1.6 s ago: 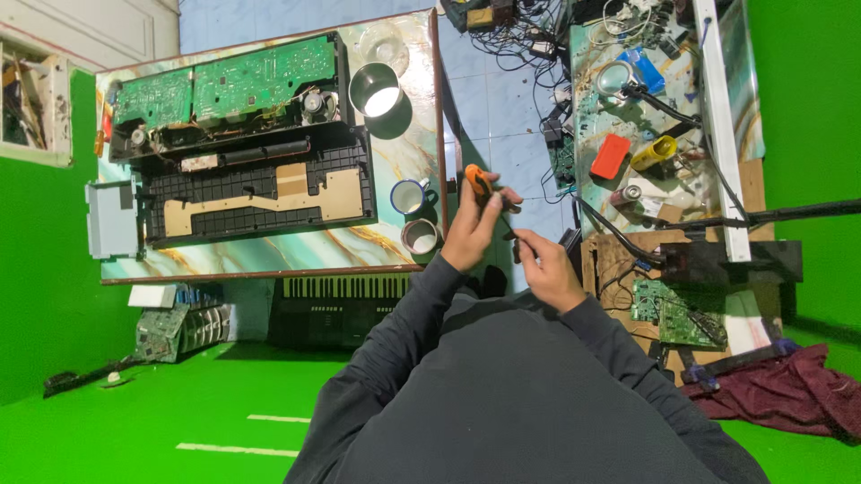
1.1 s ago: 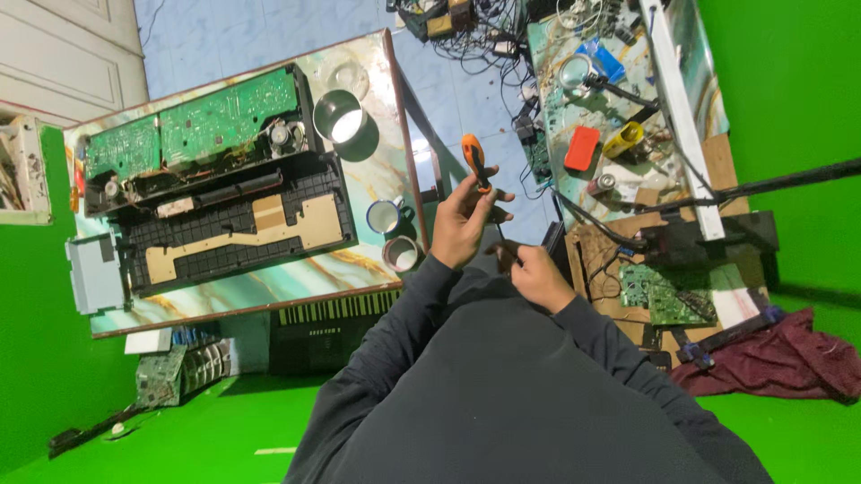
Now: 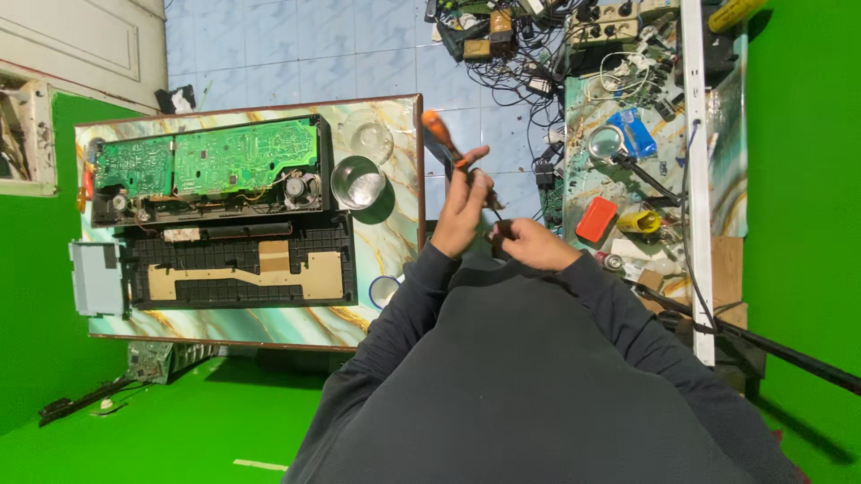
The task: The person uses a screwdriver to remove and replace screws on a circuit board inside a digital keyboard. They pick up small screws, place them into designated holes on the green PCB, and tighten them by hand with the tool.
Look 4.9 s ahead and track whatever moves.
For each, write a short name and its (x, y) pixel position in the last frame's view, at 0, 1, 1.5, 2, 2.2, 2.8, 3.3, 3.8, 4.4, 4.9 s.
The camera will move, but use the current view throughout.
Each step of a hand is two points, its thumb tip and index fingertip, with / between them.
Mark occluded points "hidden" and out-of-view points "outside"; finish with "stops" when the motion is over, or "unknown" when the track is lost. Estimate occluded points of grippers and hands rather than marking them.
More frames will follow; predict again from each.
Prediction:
orange and black screwdriver: (460, 163) outside outside outside outside outside outside outside outside outside
left hand: (483, 179)/(484, 151) outside outside outside outside outside outside outside (46, 12)/(26, 11) (34, 34)/(9, 33)
right hand: (495, 241)/(496, 246) (504, 44)/(490, 53) outside outside outside outside outside outside outside (10, 22)/(20, 29)

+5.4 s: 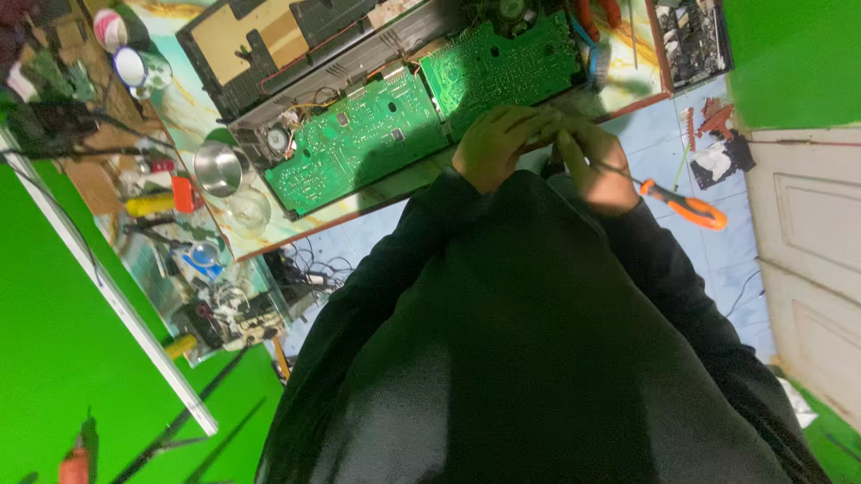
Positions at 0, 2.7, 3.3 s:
orange and black screwdriver: (646, 187) (655, 57) (674, 62)
left hand: (524, 143)/(552, 113) (562, 60)/(572, 38) (535, 83)/(525, 53)
right hand: (563, 136)/(553, 140) (608, 31)/(600, 38) (596, 34)/(581, 29)

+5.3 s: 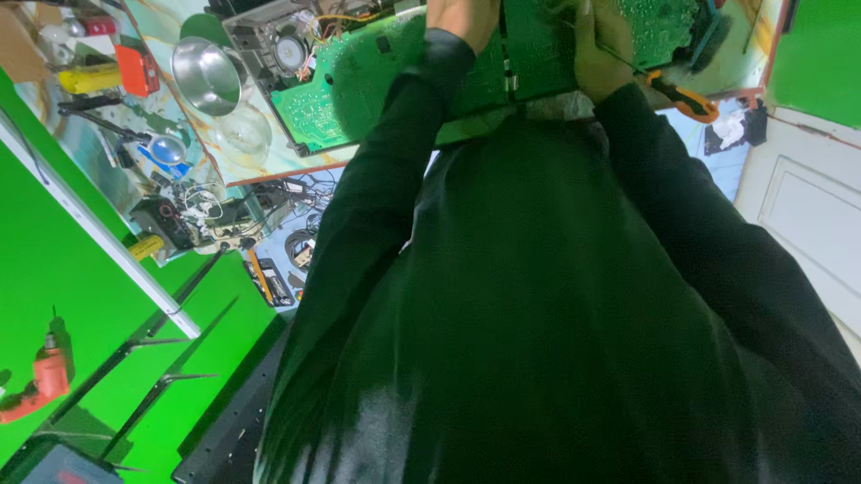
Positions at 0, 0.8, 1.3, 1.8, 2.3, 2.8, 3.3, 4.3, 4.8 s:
orange and black screwdriver: (652, 79) (575, 105) (381, 143) (254, 75) (269, 63) (278, 67) (289, 47) (282, 15) (275, 41)
left hand: outside (464, 105)/(461, 84) (376, 145)/(388, 152) (278, 130)/(289, 122) (277, 104)/(282, 90) (279, 109)/(287, 96) (287, 78)/(304, 59) (291, 58)/(298, 56) (279, 85)/(296, 76)
right hand: (590, 9)/(569, 10) (464, 101)/(466, 83) (412, 130)/(413, 110) (306, 76)/(302, 55) (331, 55)/(330, 52) (331, 39)/(332, 29) (341, 28)/(338, 19) (367, 27)/(373, 12) (350, 24)/(347, 18)

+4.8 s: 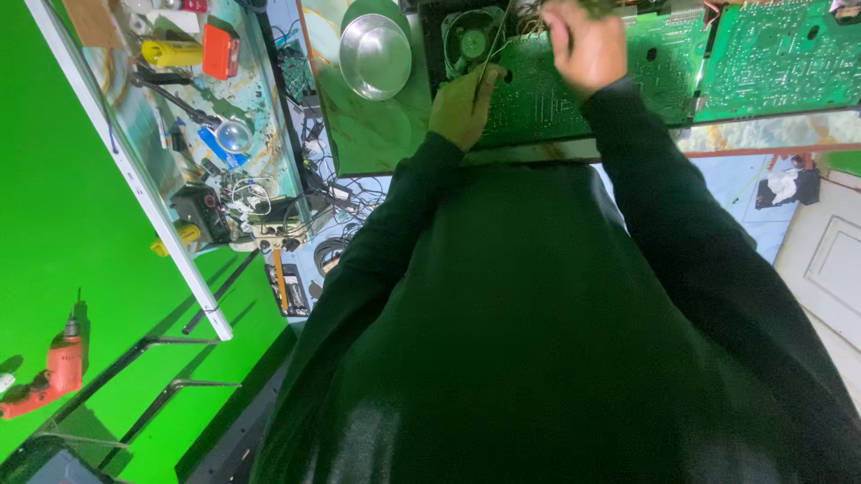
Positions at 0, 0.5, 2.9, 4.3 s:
orange and black screwdriver: (499, 27) (495, 14) (503, 31) (598, 66)
left hand: (492, 71)/(499, 67) (506, 51)/(514, 32) (500, 58)/(508, 23) (522, 110)/(524, 95)
right hand: (556, 22)/(548, 17) (543, 57)/(533, 37) (594, 18)/(599, 25) (530, 96)/(524, 84)

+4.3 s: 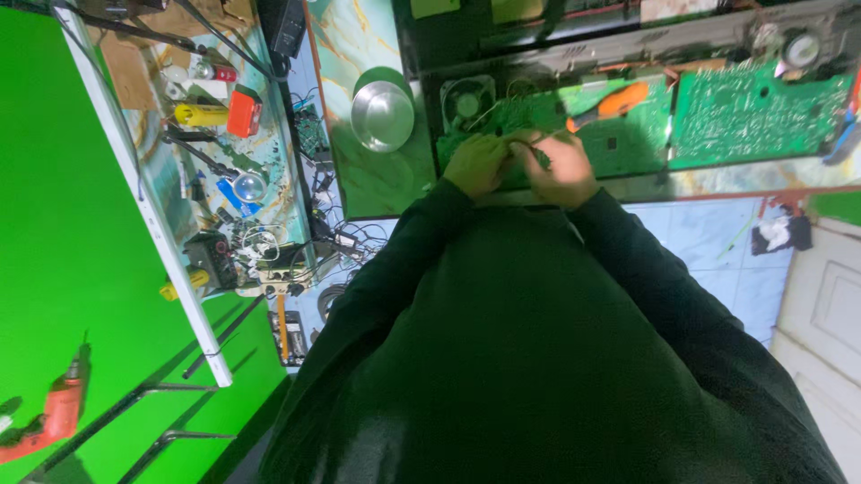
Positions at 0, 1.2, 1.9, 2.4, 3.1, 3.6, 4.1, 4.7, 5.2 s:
orange and black screwdriver: (573, 124) (619, 250) (550, 233) (567, 240) (618, 218) (641, 212) (631, 216) (564, 225) (546, 224)
left hand: (512, 162)/(513, 149) (509, 215)/(512, 197) (440, 200)/(454, 187) (450, 203)/(463, 183) (470, 206)/(470, 185) (500, 210)/(502, 187) (511, 209)/(520, 181) (510, 211)/(524, 180) (571, 234)/(560, 224)
right hand: (516, 149)/(510, 139) (520, 226)/(513, 215) (480, 201)/(481, 195) (501, 200)/(506, 194) (533, 191)/(536, 188) (552, 188)/(558, 189) (547, 188)/(546, 180) (540, 182)/(536, 175) (537, 187)/(531, 176)

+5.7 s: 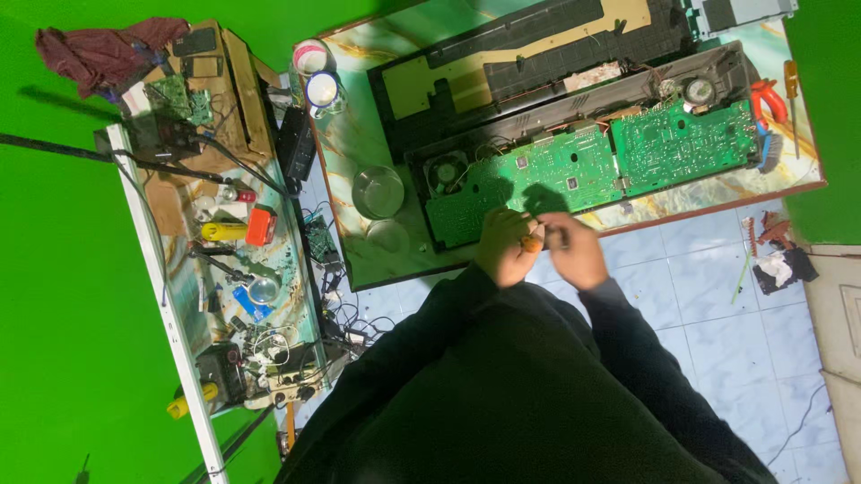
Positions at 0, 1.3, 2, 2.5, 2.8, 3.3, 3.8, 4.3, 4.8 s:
left hand: (543, 231)/(536, 234) (535, 234)/(540, 216) (527, 238)/(528, 220) (522, 245)/(520, 228) (526, 242)/(526, 221) (536, 239)/(530, 217) (533, 235)/(528, 215) (528, 235)/(521, 219) (531, 234)/(523, 212)
right hand: (553, 232)/(543, 216) (535, 238)/(529, 219) (530, 240)/(535, 218) (523, 256)/(516, 232) (528, 239)/(521, 224) (541, 229)/(536, 221) (543, 234)/(532, 220) (535, 239)/(529, 225) (536, 233)/(533, 216)

